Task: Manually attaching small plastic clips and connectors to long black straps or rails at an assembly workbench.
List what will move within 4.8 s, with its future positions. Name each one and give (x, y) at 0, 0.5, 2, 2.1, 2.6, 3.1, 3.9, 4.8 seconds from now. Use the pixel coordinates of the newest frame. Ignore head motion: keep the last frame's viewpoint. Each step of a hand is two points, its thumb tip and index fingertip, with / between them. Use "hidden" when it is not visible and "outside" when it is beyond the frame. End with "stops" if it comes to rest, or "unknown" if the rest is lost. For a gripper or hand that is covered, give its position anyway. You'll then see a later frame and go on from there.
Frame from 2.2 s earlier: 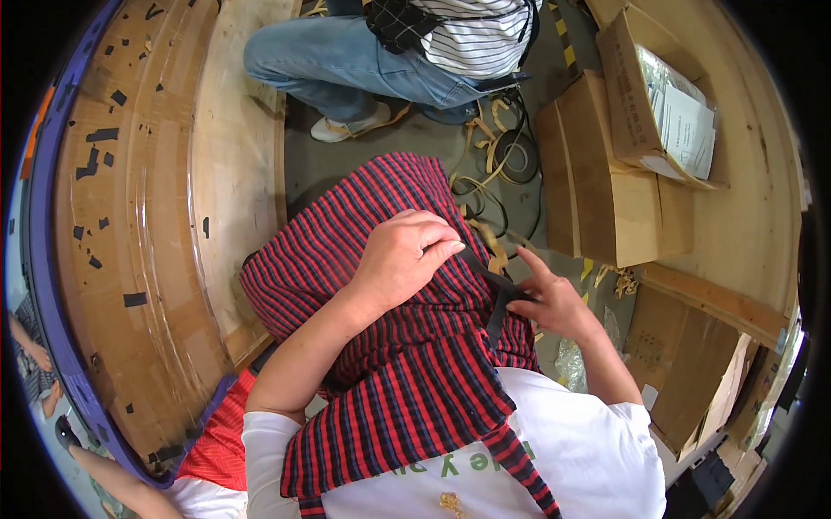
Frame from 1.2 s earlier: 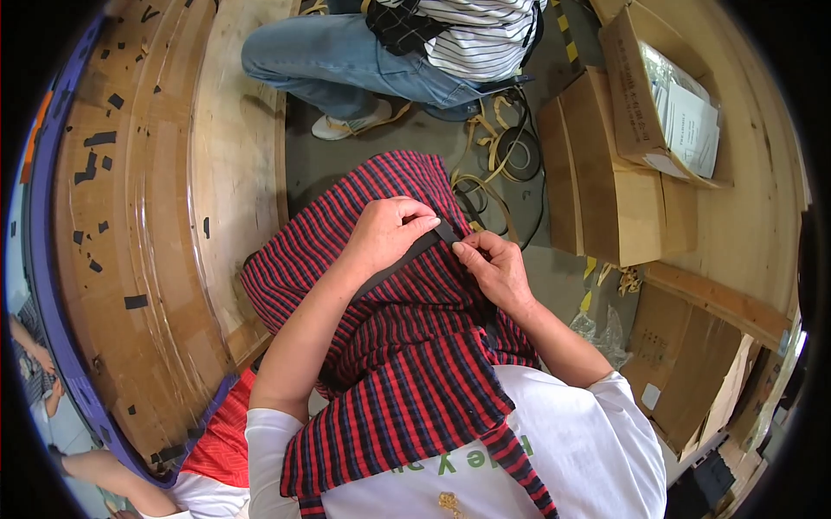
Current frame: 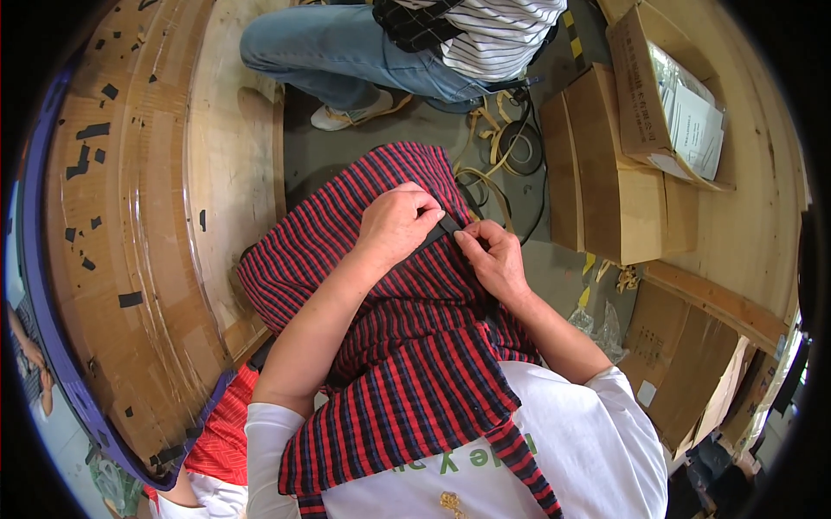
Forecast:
long black strip: (431, 236) (334, 304) (287, 343) (296, 335) (311, 321) (297, 341) (290, 362) (394, 289)
left hand: (442, 212)/(434, 214) (442, 226)/(441, 214) (416, 276)/(395, 237) (423, 267)/(401, 237) (426, 249)/(408, 230) (407, 305)/(393, 285) (396, 317)/(397, 276) (376, 291)/(386, 311)
right hand: (460, 235)/(465, 240) (458, 233)/(466, 236) (462, 210)/(467, 218) (453, 210)/(457, 212) (407, 256)/(409, 224) (407, 296)/(398, 271) (403, 313)/(375, 282) (396, 311)/(379, 268)

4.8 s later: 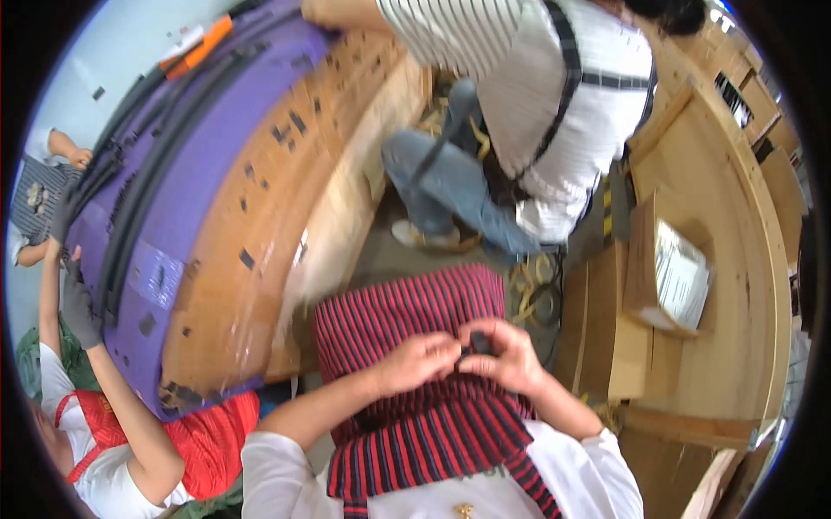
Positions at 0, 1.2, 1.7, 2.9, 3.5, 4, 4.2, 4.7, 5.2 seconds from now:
long black strip: (467, 348) (450, 327) (432, 338) (438, 333) (439, 359) (445, 357) (446, 359) (435, 347) (429, 349)
left hand: (457, 344)/(453, 364) (445, 328)/(446, 330) (424, 329)/(431, 347) (428, 337)/(432, 346) (451, 367)/(440, 366) (449, 367)/(431, 363) (444, 372)/(426, 368) (452, 365)/(432, 363) (444, 375)/(425, 366)
right hand: (464, 363)/(464, 331) (460, 332)/(464, 317) (450, 336)/(456, 323) (453, 338)/(454, 309) (456, 345)/(456, 332) (451, 347)/(456, 339) (450, 348)/(457, 343) (454, 338)/(457, 328) (444, 348)/(439, 325)

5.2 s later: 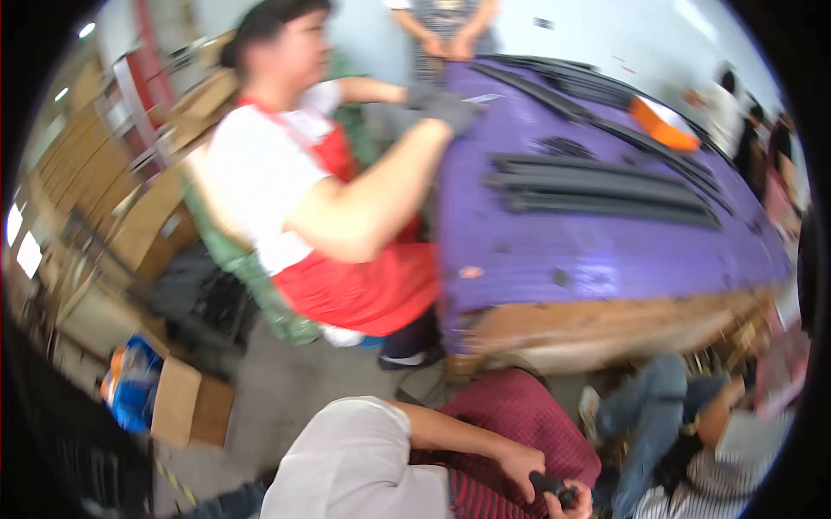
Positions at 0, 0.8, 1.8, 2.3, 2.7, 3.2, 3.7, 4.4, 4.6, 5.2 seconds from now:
long black strip: (543, 483) (340, 436) (385, 433) (357, 428) (374, 432) (483, 461) hidden (688, 171) (669, 174) (669, 174)
left hand: (524, 503)/(521, 484) (513, 464)/(502, 456) (521, 465)/(505, 457) (525, 462)/(516, 458) (505, 480)/(506, 466) (474, 469)/(487, 449) (658, 221)/(658, 193) (629, 181)/(617, 175) (642, 162)/(631, 155) (641, 165)/(638, 162)
right hand: (550, 494)/(569, 482) (531, 454)/(539, 435) (538, 446)/(546, 447) (544, 450)/(549, 438) (527, 465)/(536, 449) (590, 478)/(588, 473) (526, 466)/(534, 459) (571, 483)/(578, 475) (575, 477)/(584, 469) (607, 437)/(612, 429)

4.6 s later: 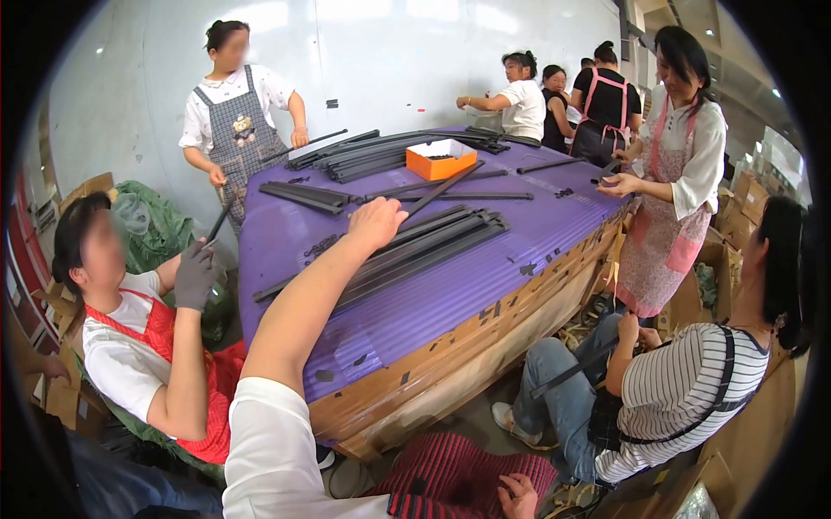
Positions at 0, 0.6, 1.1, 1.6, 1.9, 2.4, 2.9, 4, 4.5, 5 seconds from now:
long black strip: (440, 188) (448, 190) (402, 214) (447, 372) (482, 506) (475, 514) (459, 515) (444, 511) (446, 506) (447, 502)
left hand: (405, 219)/(396, 217) (417, 215)/(415, 213) (372, 260)/(359, 282) (290, 497)/(297, 478) outside/(352, 508) (376, 512)/(380, 496) (379, 501)/(378, 488) (369, 498)/(370, 483) (375, 495)/(373, 480) (375, 492)/(373, 477)
right hand: (504, 488)/(506, 479) (511, 444)/(511, 436) (498, 451)/(496, 446) (510, 469)/(514, 455) (609, 470)/(591, 452) (581, 504)/(584, 493) outside/(560, 515) outside/(530, 518) outside/(533, 514) (532, 512)/(532, 508)

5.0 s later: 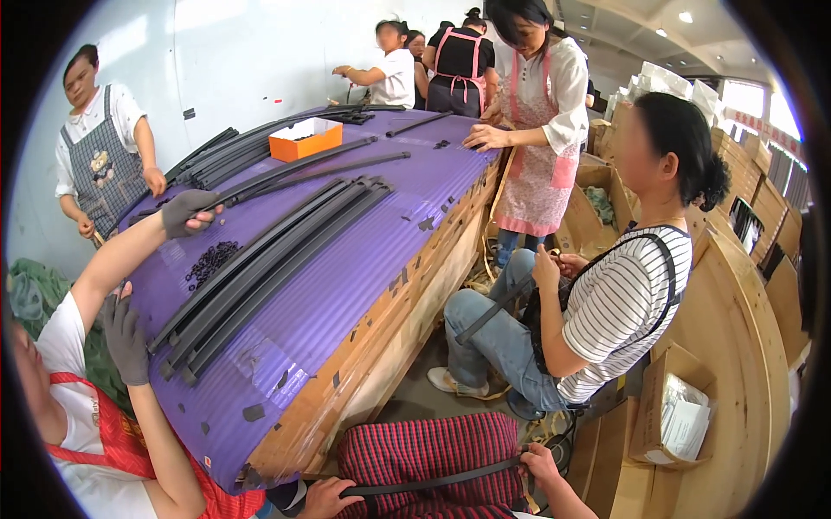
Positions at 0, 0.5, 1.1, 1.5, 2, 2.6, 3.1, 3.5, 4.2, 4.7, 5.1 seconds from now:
long black strip: (438, 481) (441, 482) (448, 481) (448, 477) (433, 481) (437, 480) (439, 480) (437, 481) (408, 476) (458, 470) (435, 478)
left hand: (364, 501)/(354, 488) (373, 498)/(365, 485) (422, 498)/(418, 486) (436, 486)/(437, 470) (400, 508)/(410, 489) (235, 254)/(244, 253) (227, 248)/(234, 247) (226, 246)/(229, 248) (259, 213)/(259, 212) outside (428, 492)/(435, 494)
right hand: (522, 457)/(519, 453) (521, 458)/(518, 454) (529, 461)/(524, 452) (538, 463)/(534, 455) (537, 454)/(530, 446) (541, 461)/(535, 454) (536, 465)/(532, 459) (537, 465)/(532, 458) (542, 453)/(539, 450) (532, 434)/(532, 424) (539, 447)/(542, 437)

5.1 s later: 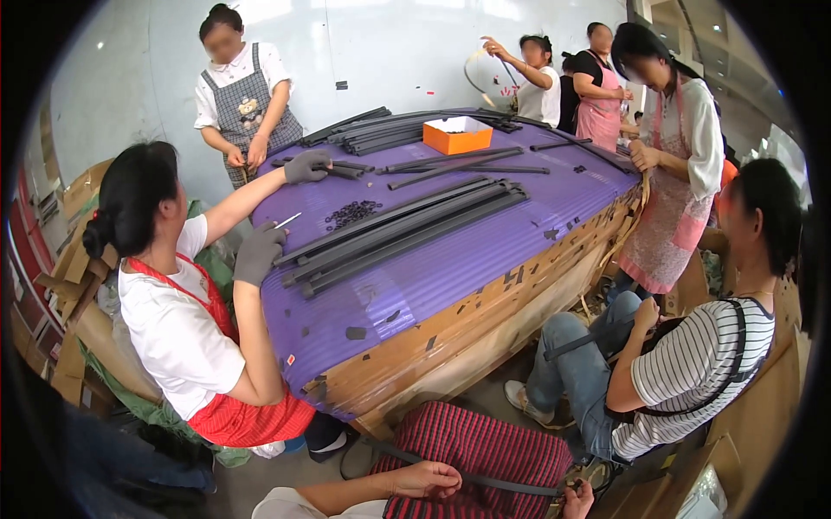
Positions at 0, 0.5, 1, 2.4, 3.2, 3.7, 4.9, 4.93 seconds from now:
long black strip: (465, 476) (468, 479) (469, 480) (468, 469) (472, 481) (466, 485) (459, 493) (460, 494)
left hand: (454, 480)/(459, 484) (456, 481)/(460, 484) (454, 481)/(458, 484) (469, 479)/(469, 482) (460, 479)/(465, 482) (472, 453)/(469, 451) (470, 478)/(464, 476) (470, 477)/(464, 476)

